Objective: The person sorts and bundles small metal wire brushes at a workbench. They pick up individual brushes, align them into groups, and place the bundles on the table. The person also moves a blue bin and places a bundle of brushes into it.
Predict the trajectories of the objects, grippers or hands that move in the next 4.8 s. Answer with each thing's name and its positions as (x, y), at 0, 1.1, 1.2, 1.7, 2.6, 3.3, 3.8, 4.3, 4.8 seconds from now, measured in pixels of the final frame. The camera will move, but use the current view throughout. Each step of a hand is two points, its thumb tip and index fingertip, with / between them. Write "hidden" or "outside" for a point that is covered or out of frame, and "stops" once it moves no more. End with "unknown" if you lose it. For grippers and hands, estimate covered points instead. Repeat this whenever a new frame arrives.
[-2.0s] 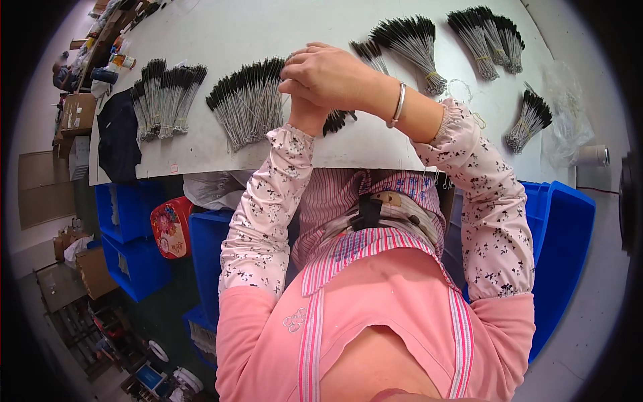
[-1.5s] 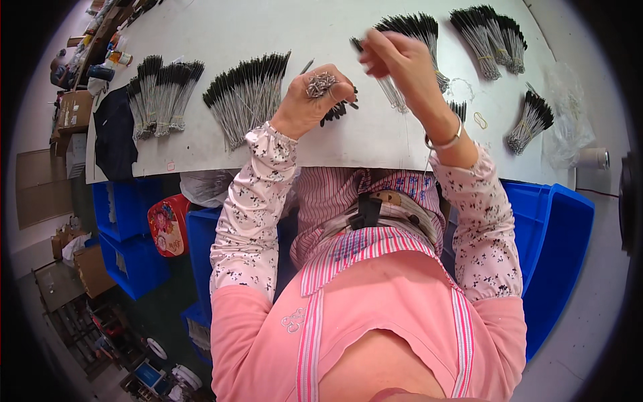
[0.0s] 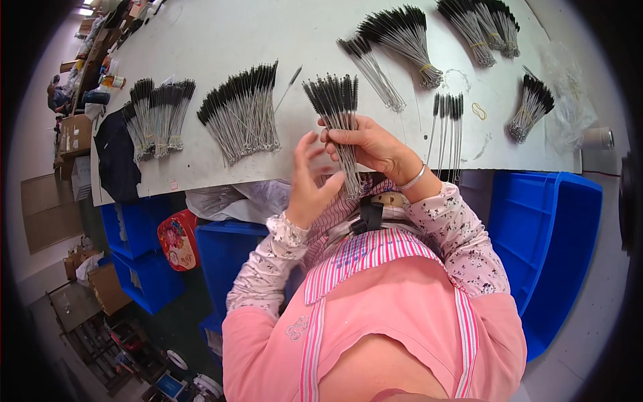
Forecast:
bunch of black-tipped wire brushes: (340, 129) (344, 161) (345, 162) (341, 162) stops
single black-tipped wire brush: hidden hidden hidden hidden hidden hidden (374, 151) (397, 119) (429, 130)
left hand: (341, 173)/(322, 137) (365, 185)/(367, 179) (366, 186)/(365, 180) (365, 186)/(363, 181) (363, 183)/(366, 177) (364, 184)/(363, 180) (369, 192)/(362, 186) (368, 198)/(361, 190) (369, 192)/(365, 186)
right hand: (333, 132)/(323, 124) (371, 156)/(369, 165) (374, 158)/(372, 166) (374, 158)/(372, 163) (367, 155)/(363, 161) (367, 156)/(365, 162) (372, 151)/(371, 156) (421, 95)/(419, 98) (433, 131)/(435, 134)

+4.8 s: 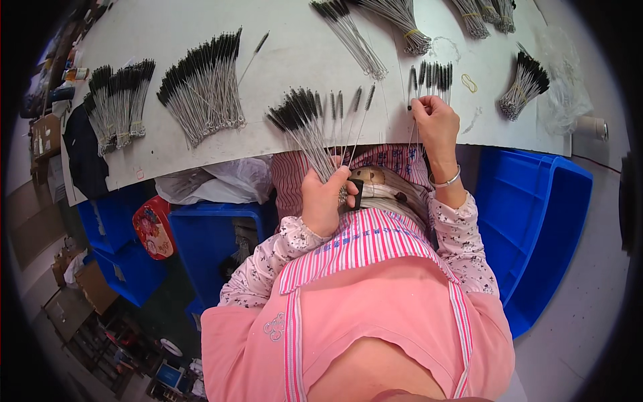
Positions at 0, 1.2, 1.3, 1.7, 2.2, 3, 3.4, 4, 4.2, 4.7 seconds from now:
small bunch of wire brushes: hidden hidden hidden hidden hidden (352, 120) (354, 112) (429, 91) (378, 96) (355, 115)
left hand: (346, 169)/(341, 162) (339, 166)/(338, 157) (341, 166)/(342, 157) (344, 167)/(341, 160) (337, 166)/(339, 158) (336, 162)/(341, 162) (338, 164)/(341, 162) (332, 159)/(336, 164) (335, 162)/(337, 167) (337, 164)/(341, 164)
right hand: (418, 101)/(419, 105) (347, 127)/(340, 130) (344, 128)/(338, 133) (333, 135)/(335, 140) (338, 129)/(339, 139) (345, 125)/(341, 135) (337, 123)/(339, 129) (416, 96)/(420, 97) (365, 109)/(359, 116) (334, 128)/(342, 134)

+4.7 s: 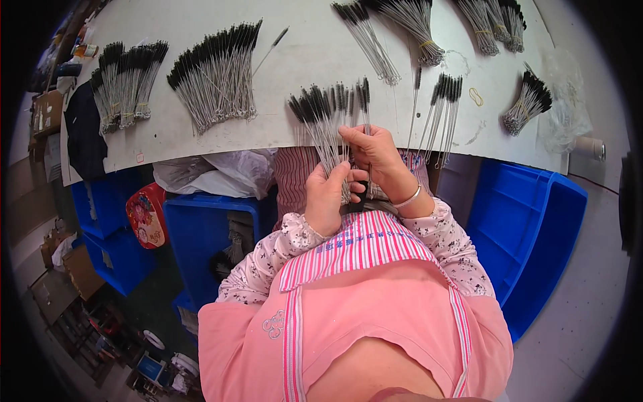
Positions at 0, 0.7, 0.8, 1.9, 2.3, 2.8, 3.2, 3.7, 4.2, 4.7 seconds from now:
small bunch of wire brushes: (367, 117) (373, 116) (374, 116) (380, 118) (382, 114) (373, 107) (362, 104) (368, 104) (376, 103) (377, 152)
left hand: (346, 163)/(348, 163) (346, 164)/(348, 159) (345, 164)/(348, 160) (349, 169)/(344, 158) (347, 168)/(345, 157) (348, 167)/(346, 161) (350, 168)/(351, 164) (350, 166)/(353, 164) (344, 149)/(360, 158) (344, 152)/(359, 154)
right hand: (345, 127)/(352, 134) (356, 120)/(356, 132) (358, 119)/(358, 131) (361, 126)/(364, 133) (365, 119)/(363, 129) (355, 121)/(355, 121) (344, 124)/(349, 128) (345, 122)/(347, 126) (351, 125)/(350, 127) (354, 179)/(351, 166)

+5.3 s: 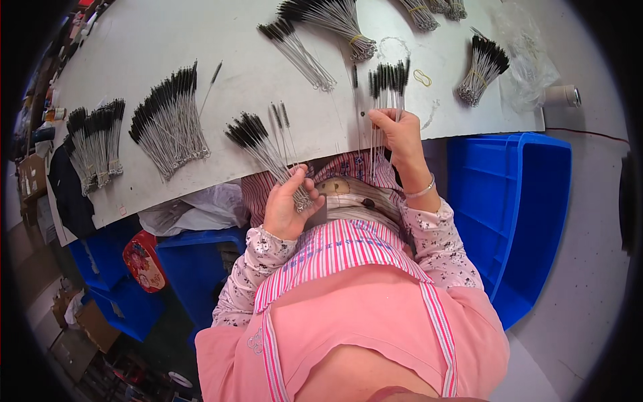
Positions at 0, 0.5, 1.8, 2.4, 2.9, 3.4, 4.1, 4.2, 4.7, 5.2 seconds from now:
small bunch of wire brushes: (400, 103) (390, 93) (325, 129) (311, 126) (316, 119) (303, 118) (308, 117) (309, 117) (364, 98) (319, 115)
right hand: (372, 113)/(372, 118) (371, 103)/(374, 109) (304, 141)/(306, 145) (288, 142)/(296, 147) (293, 139)/(301, 131) (289, 143)/(295, 147) (292, 139)/(296, 145) (292, 139)/(296, 144) (343, 118)/(346, 121) (300, 142)/(310, 141)

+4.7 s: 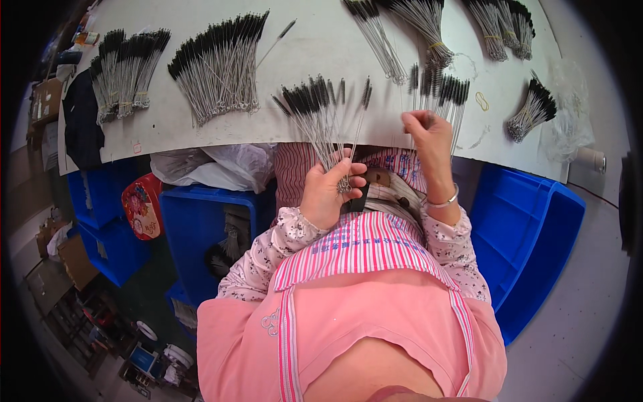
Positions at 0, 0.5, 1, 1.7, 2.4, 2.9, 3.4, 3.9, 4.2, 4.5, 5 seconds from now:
bunch of black-tipped wire brushes: (321, 131) (324, 130) (323, 130) (326, 131) (326, 130) (325, 127) (323, 131) (327, 131) (329, 128) (329, 126) (322, 111)
small bunch of wire brushes: (432, 103) (386, 104) (366, 105) (357, 108) (369, 105) (356, 104) (362, 101) (381, 93) (434, 91) (431, 101) (431, 113)
right hand: (408, 114)/(407, 118) (362, 124)/(368, 126) (346, 127)/(351, 132) (342, 130)/(344, 125) (351, 127)/(355, 132) (339, 125)/(343, 128) (346, 125)/(351, 125) (359, 102)/(356, 107) (409, 95)/(403, 100) (414, 102)/(415, 100) (315, 137)/(329, 134)

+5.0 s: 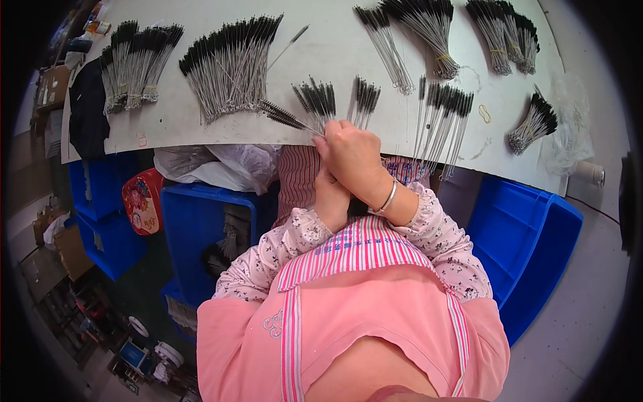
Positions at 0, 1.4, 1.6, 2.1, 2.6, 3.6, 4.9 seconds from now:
bunch of black-tipped wire brushes: (330, 117) (344, 129) (344, 128) (335, 120) (342, 109) (344, 131) (339, 136)
left hand: (355, 167)/(353, 154) (357, 164)/(356, 160) (353, 162)/(357, 159) (352, 160)/(348, 149) (349, 156)/(334, 130) (346, 152)/(365, 160) (341, 155)/(352, 146)
right hand: (321, 141)/(336, 139) (390, 90)/(393, 95) (422, 115)/(426, 121) (342, 135)/(369, 130) (338, 122)/(345, 131) (359, 135)/(360, 138) (359, 131)/(362, 130)

